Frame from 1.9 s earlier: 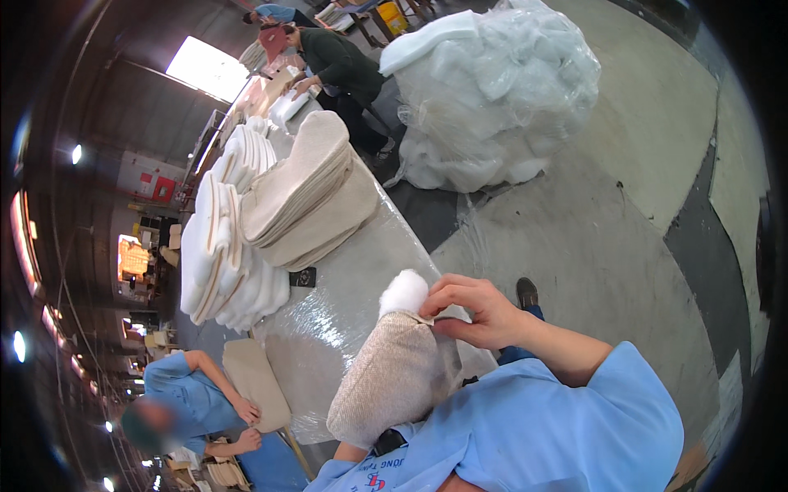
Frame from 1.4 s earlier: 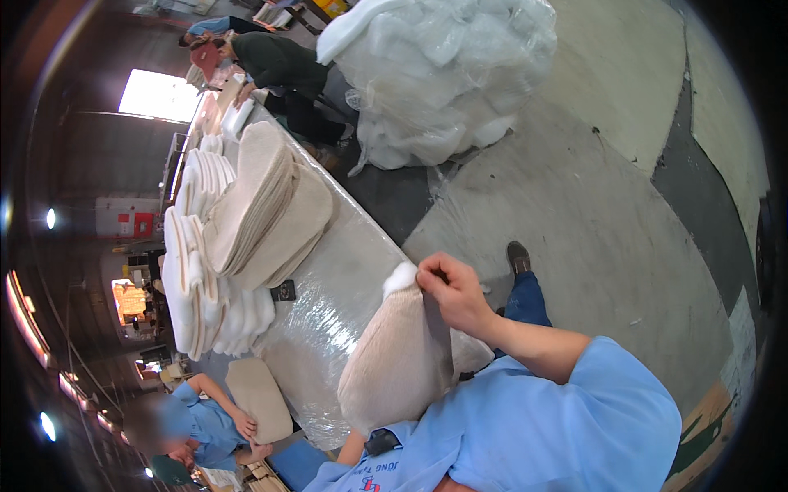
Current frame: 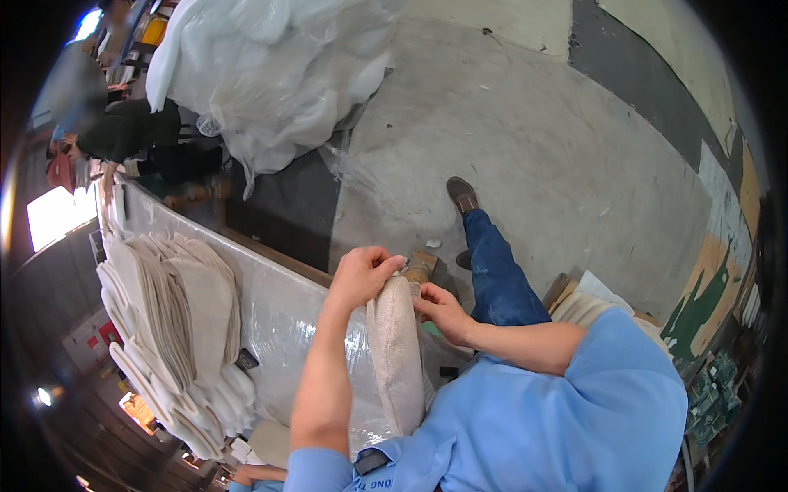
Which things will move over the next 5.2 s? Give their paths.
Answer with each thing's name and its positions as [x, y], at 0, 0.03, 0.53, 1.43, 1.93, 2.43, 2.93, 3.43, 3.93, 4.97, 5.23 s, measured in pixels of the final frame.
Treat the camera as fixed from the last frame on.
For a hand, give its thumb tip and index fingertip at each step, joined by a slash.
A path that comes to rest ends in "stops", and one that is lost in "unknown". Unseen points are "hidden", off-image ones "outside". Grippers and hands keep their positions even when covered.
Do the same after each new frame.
beige padded cushion cover: [396, 354] [396, 355] [394, 348] [419, 332] [439, 335] [465, 331] [461, 330] [422, 339] [408, 356] [454, 335] [427, 350]
left hand: [398, 256]/[388, 266] [401, 258]/[384, 269] [409, 275]/[385, 274] [397, 249]/[392, 268] [413, 246]/[410, 267] [443, 245]/[438, 264] [428, 251]/[426, 269] [372, 264]/[381, 267] [374, 349]/[398, 315] [408, 320]/[404, 320] [374, 347]/[380, 348]
right hand: [414, 292]/[411, 295] [412, 291]/[410, 296] [410, 274]/[402, 284] [412, 249]/[405, 265] [421, 249]/[416, 266] [446, 246]/[445, 259] [432, 264]/[434, 270] [415, 249]/[413, 265] [416, 281]/[402, 291] [399, 291]/[402, 271] [372, 328]/[376, 309]

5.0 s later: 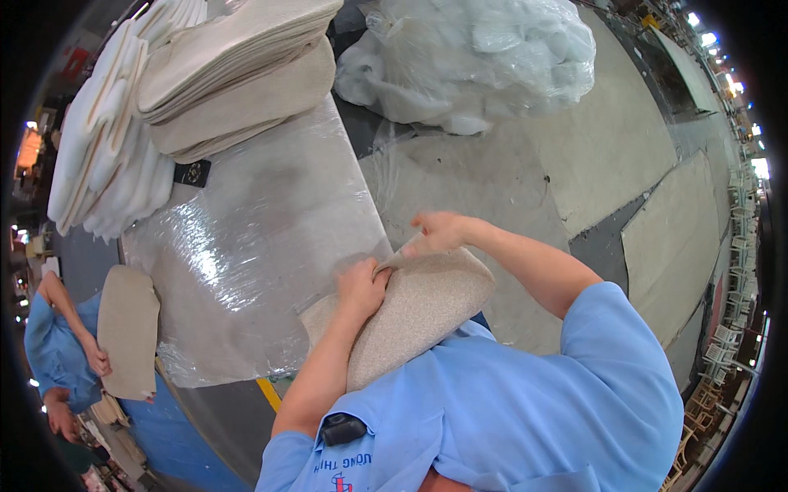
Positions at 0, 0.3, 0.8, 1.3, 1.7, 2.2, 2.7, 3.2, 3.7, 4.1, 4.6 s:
beige padded cushion cover: [410, 311] [386, 305] [388, 308] [368, 308] [364, 308] [335, 309] [343, 285] [343, 254] [360, 243] [379, 247] [367, 259]
left hand: [386, 271]/[377, 271] [344, 268]/[341, 275] [336, 256]/[337, 260] [319, 296]/[313, 308] [307, 303]/[301, 306] [331, 382]/[306, 347] [319, 331]/[289, 298] [336, 258]/[311, 232] [365, 247]/[329, 217] [382, 265]/[352, 236] [410, 200]/[398, 161]
right hand: [407, 245]/[415, 236] [366, 251]/[371, 243] [352, 238]/[372, 242] [352, 236]/[365, 231] [356, 238]/[361, 225] [406, 293]/[364, 265] [369, 232]/[359, 174] [390, 216]/[389, 223] [414, 203]/[397, 218] [402, 213]/[397, 228] [430, 188]/[403, 201]

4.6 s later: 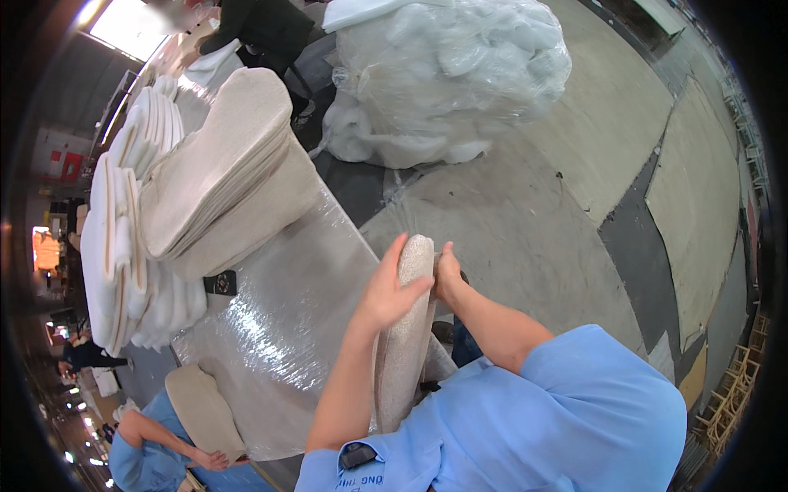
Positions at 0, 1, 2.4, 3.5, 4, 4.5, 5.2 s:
beige padded cushion cover: [404, 332] [426, 332] [425, 338] [439, 347] [431, 348] [432, 336] [405, 368]
left hand: [426, 283]/[406, 243] [415, 275]/[423, 267] [423, 279]/[422, 289] [438, 267]/[431, 280] [393, 328]/[389, 333] [384, 309]/[382, 319] [384, 423]/[384, 418]
right hand: [448, 242]/[426, 258] [431, 260]/[423, 269] [426, 273]/[427, 283] [436, 280]/[431, 283] [444, 292]/[425, 294] [440, 289]/[426, 288] [478, 346]/[434, 338]

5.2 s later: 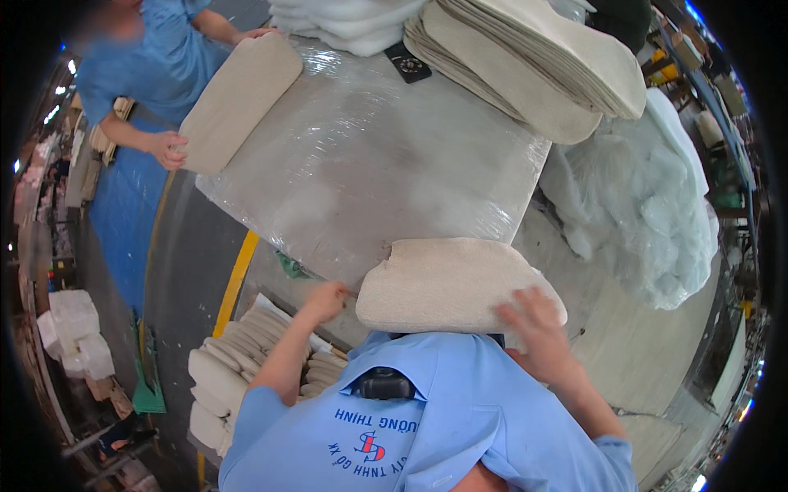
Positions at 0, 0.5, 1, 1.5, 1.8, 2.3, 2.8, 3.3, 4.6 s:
beige padded cushion cover: [458, 287] [492, 225] [457, 249] [454, 278] [446, 283] [462, 295] [460, 300] [462, 307] [444, 303]
left hand: [347, 292]/[349, 288] [439, 207]/[431, 200] [474, 227]/[480, 244] [459, 256]/[447, 246] [464, 252]/[451, 250] [489, 253]/[475, 248] [477, 257]/[469, 252] [509, 271]/[501, 264] [465, 263]/[450, 255]
right hand: [515, 339]/[515, 299] [523, 263]/[526, 246] [517, 266]/[511, 256] [475, 287]/[471, 278] [485, 289]/[483, 279] [495, 288]/[489, 274] [477, 276]/[474, 267] [476, 296]/[475, 287] [493, 287]/[481, 276]

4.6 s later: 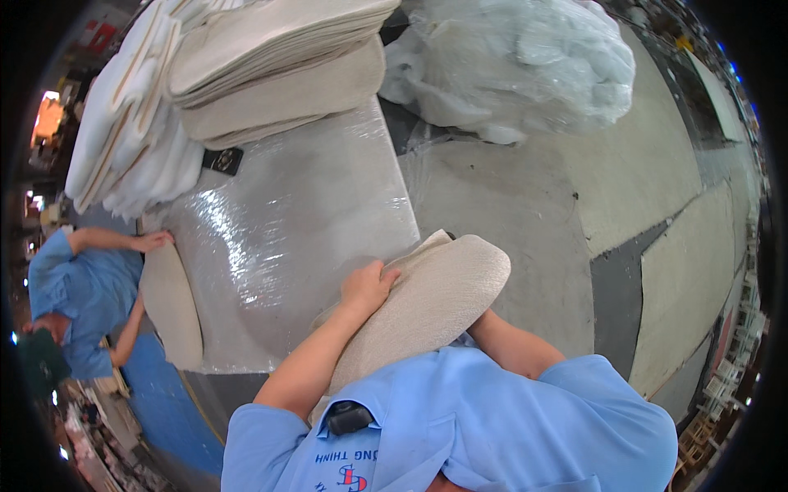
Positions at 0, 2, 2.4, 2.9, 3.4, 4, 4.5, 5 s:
left hand: [398, 268]/[384, 272] [352, 302]/[346, 299] [326, 368]/[322, 366] [346, 361]/[352, 369] [328, 337]/[339, 343] [354, 364]/[343, 355] [338, 322]/[316, 321] [390, 259]/[383, 264]
right hand: [446, 258]/[430, 257] [459, 252]/[439, 256] [499, 222]/[501, 238] [460, 262]/[490, 255] [428, 233]/[449, 235] [459, 288]/[486, 258] [431, 258]/[449, 234] [422, 244]/[429, 240]

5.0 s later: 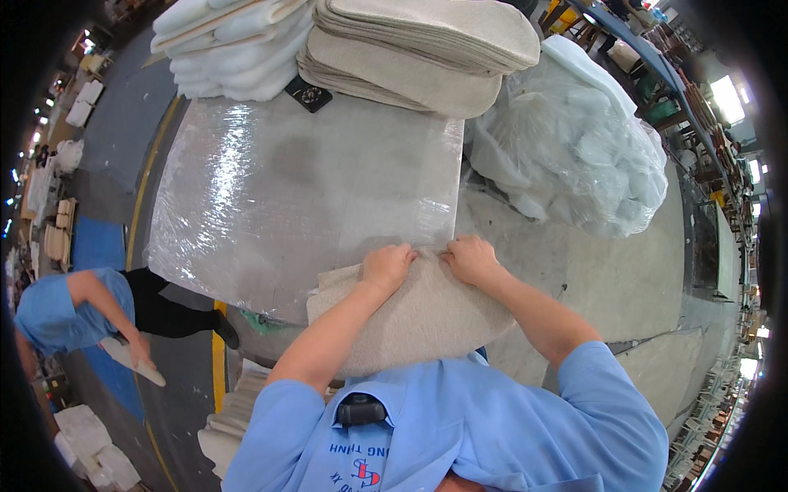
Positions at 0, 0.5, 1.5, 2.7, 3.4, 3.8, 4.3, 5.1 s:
beige padded cushion cover: [416, 314] [422, 317] [407, 303] [404, 298] [400, 298] [406, 295] [395, 289] [379, 256]
left hand: [415, 253]/[404, 255] [415, 249]/[406, 256] [369, 254]/[362, 253] [352, 318]/[357, 296] [354, 286]/[349, 265] [303, 301]/[304, 285] [310, 276]/[314, 273] [359, 365]/[330, 333]
right hand: [446, 254]/[452, 254] [443, 237]/[451, 244] [442, 242]/[442, 237] [468, 300]/[461, 286] [443, 279]/[441, 258] [494, 246]/[477, 255] [496, 249]/[473, 252] [433, 165]/[426, 129]

